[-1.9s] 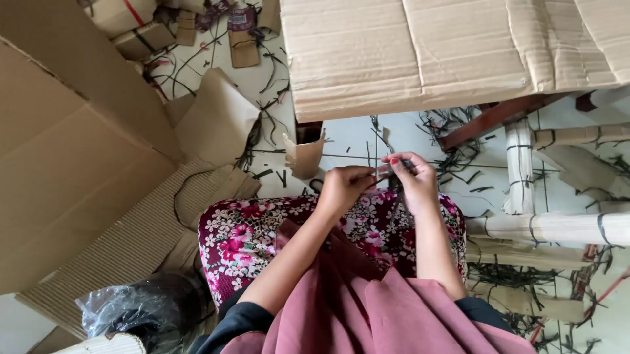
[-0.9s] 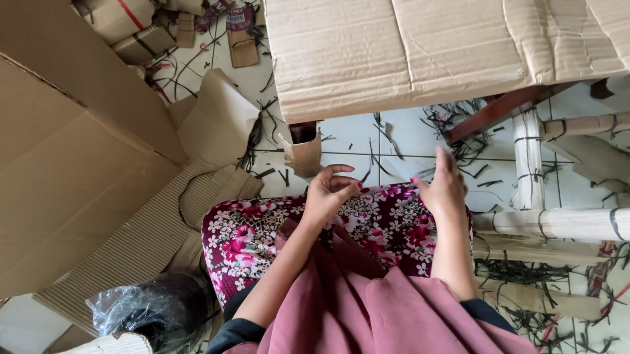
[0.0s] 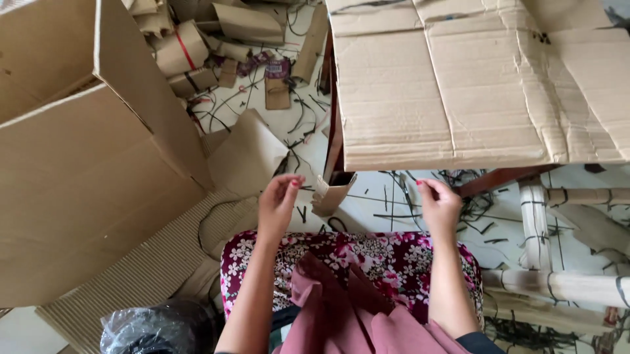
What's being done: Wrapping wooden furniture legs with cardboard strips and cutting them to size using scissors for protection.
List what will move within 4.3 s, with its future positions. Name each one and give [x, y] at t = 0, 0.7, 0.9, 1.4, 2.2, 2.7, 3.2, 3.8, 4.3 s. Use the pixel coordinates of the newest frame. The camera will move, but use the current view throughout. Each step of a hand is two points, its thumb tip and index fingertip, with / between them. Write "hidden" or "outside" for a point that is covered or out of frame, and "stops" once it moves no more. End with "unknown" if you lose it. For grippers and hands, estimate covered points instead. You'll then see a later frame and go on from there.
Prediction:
thin black tying string: [356, 181] [327, 167] [315, 172] [328, 196] [341, 190] [338, 193] [334, 199] [343, 189] [351, 182]
small folded cardboard sleeve: [332, 197] [332, 197] [332, 197] [332, 197] [334, 183] [336, 182] [335, 185] [335, 185] [340, 181]
left hand: [298, 181]/[301, 177] [292, 170]/[294, 156] [270, 183]/[270, 170] [320, 211]/[322, 201] [340, 196]/[344, 194] [325, 188]/[331, 185] [334, 205]/[338, 202] [323, 203]/[334, 203] [343, 199]/[346, 201]
right hand: [417, 184]/[420, 181] [363, 177]/[357, 170] [366, 187]/[355, 182] [345, 203]/[334, 192] [345, 207]/[338, 194] [342, 198]/[337, 200] [337, 198]/[335, 198] [360, 180]/[359, 181] [354, 181]/[354, 179]

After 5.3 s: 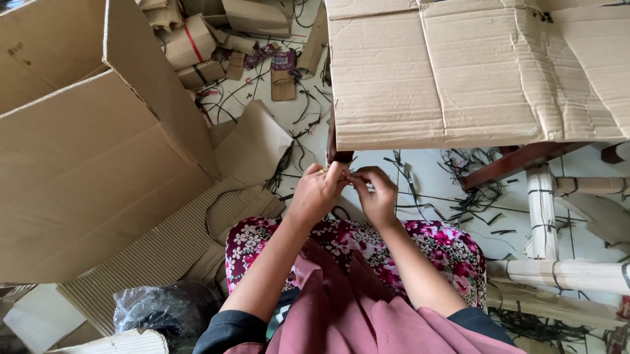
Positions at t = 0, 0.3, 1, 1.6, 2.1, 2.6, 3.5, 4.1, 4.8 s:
black-handled scissors: [340, 212] [340, 212] [340, 212] [340, 212] [340, 212] [340, 212] [338, 218] [353, 219] [380, 211]
thin black tying string: [349, 174] [350, 173] [341, 174] [341, 179] [339, 180] [338, 175] [333, 175] [333, 175] [340, 174]
left hand: [347, 179]/[340, 177] [346, 177]/[344, 170] [340, 183]/[328, 165] [339, 180]/[325, 177] [334, 175]/[337, 180] [325, 179]/[316, 186] [350, 254]/[339, 252] [352, 215]/[359, 207] [347, 181]/[334, 175]
right hand: [351, 175]/[353, 177] [354, 174]/[351, 174] [354, 177]/[344, 176] [345, 180]/[342, 182] [344, 182]/[342, 181] [355, 171]/[361, 169] [335, 224]/[341, 205] [360, 246]/[359, 234] [359, 241]/[369, 226]

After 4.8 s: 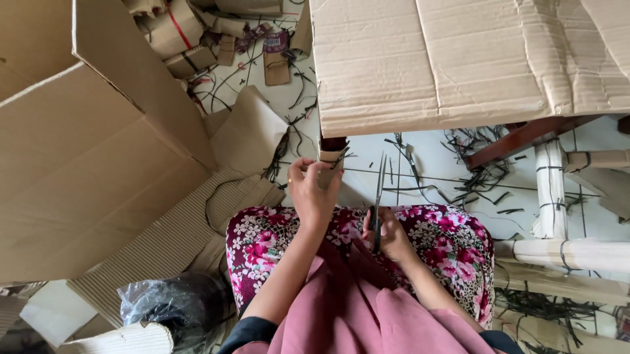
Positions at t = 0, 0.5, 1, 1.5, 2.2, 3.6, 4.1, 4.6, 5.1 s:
black-handled scissors: [378, 202] [378, 200] [368, 225] [361, 200] [370, 213] hidden [373, 198] stops
thin black tying string: [335, 164] [336, 165] [332, 170] [320, 178] [330, 208] [341, 196] [357, 164] [345, 166] [330, 170]
left hand: [340, 172]/[327, 167] [342, 172]/[329, 162] [332, 171]/[329, 168] [331, 185]/[330, 182] [326, 211]/[330, 208] [325, 188]/[326, 189] [311, 174]/[315, 170] [303, 173]/[305, 163] [283, 138]/[309, 136]
right hand: [358, 232]/[368, 216] [364, 225]/[371, 216] [388, 254]/[368, 241] [375, 223]/[364, 214] [378, 222]/[380, 218] [358, 200]/[357, 197] [395, 164]/[394, 160] [376, 150]/[378, 147] [344, 155]/[344, 155]

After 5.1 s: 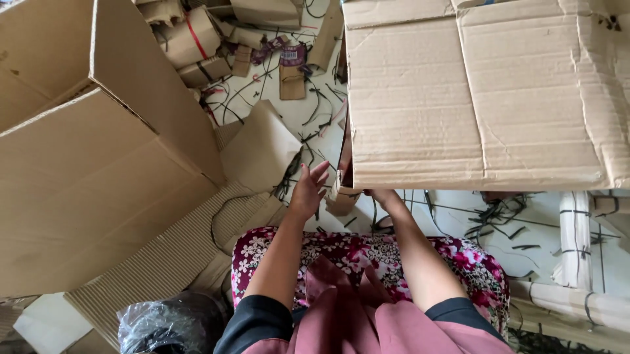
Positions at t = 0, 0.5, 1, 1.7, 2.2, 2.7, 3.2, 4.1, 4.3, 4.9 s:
thin black tying string: [345, 191] [342, 190] [340, 194] [349, 208] [353, 215] [348, 214] [343, 212] [339, 214] [338, 214] [341, 199]
left hand: [301, 160]/[327, 158] [295, 171]/[312, 164] [307, 207]/[305, 200] [335, 207]/[334, 202] [348, 213]/[352, 211] [348, 216]/[346, 222] [335, 213]/[335, 210] [333, 212]/[338, 215] [325, 211]/[329, 214] [318, 209]/[316, 203]
right hand: [361, 177]/[360, 176] [371, 168]/[361, 172] [364, 208]/[360, 202] [361, 217]/[361, 206] [355, 225]/[355, 226] [354, 216]/[351, 216] [351, 216]/[346, 216] [345, 217]/[343, 214] [346, 212]/[348, 212] [356, 195]/[354, 196]

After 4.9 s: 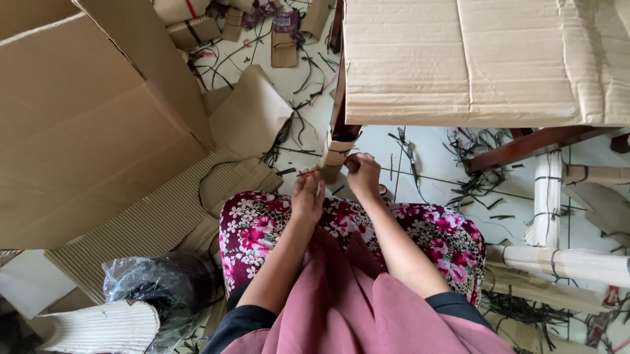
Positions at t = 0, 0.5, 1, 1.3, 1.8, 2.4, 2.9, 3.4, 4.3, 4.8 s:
thin black tying string: [333, 167] [340, 165] [348, 170] [349, 172] [345, 170] [342, 169] [342, 169] [340, 170] [339, 176] [336, 170]
left hand: [309, 176]/[307, 171] [335, 171]/[336, 169] [347, 168]/[344, 172] [350, 170]/[344, 174] [345, 168]/[339, 172] [339, 175]/[336, 168] [336, 175]/[332, 167] [337, 175]/[328, 177] [337, 178]/[320, 168] [323, 171]/[315, 170]
right hand: [347, 164]/[346, 164] [348, 163]/[346, 163] [352, 174]/[351, 171] [351, 181]/[350, 179] [350, 174]/[349, 174] [352, 168]/[341, 169] [351, 167]/[344, 169] [344, 169]/[341, 169] [343, 179]/[342, 174] [350, 170]/[349, 168]

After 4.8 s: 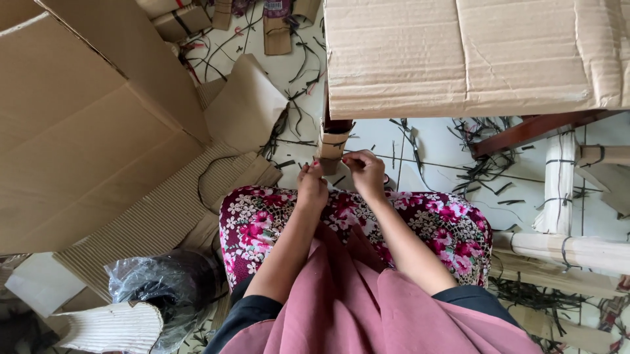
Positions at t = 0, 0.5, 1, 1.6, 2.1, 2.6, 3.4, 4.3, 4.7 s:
black-handled scissors: [387, 182] [387, 182] [367, 183] [375, 182] [356, 182] [366, 194] [353, 196] hidden hidden
thin black tying string: [331, 160] [335, 172] [336, 176] [330, 176] [326, 177] hidden hidden hidden hidden
wide black raffia strand: [416, 154] [416, 154] [416, 154] [416, 154] [416, 154] [416, 154] [395, 165] [340, 197] [341, 190]
left hand: [317, 161]/[310, 160] [333, 170]/[337, 168] [333, 171]/[337, 174] [328, 171]/[336, 171] [326, 176]/[330, 177] [335, 190]/[336, 191] [344, 210]/[340, 209] [335, 193]/[333, 190] [342, 194]/[338, 194]
right hand: [345, 160]/[344, 157] [345, 184]/[341, 179] [375, 187]/[373, 176] [402, 196]/[407, 184] [369, 201]/[377, 190] [372, 204]/[375, 199] [393, 175]/[394, 174] [344, 214]/[344, 208] [342, 211]/[345, 204]

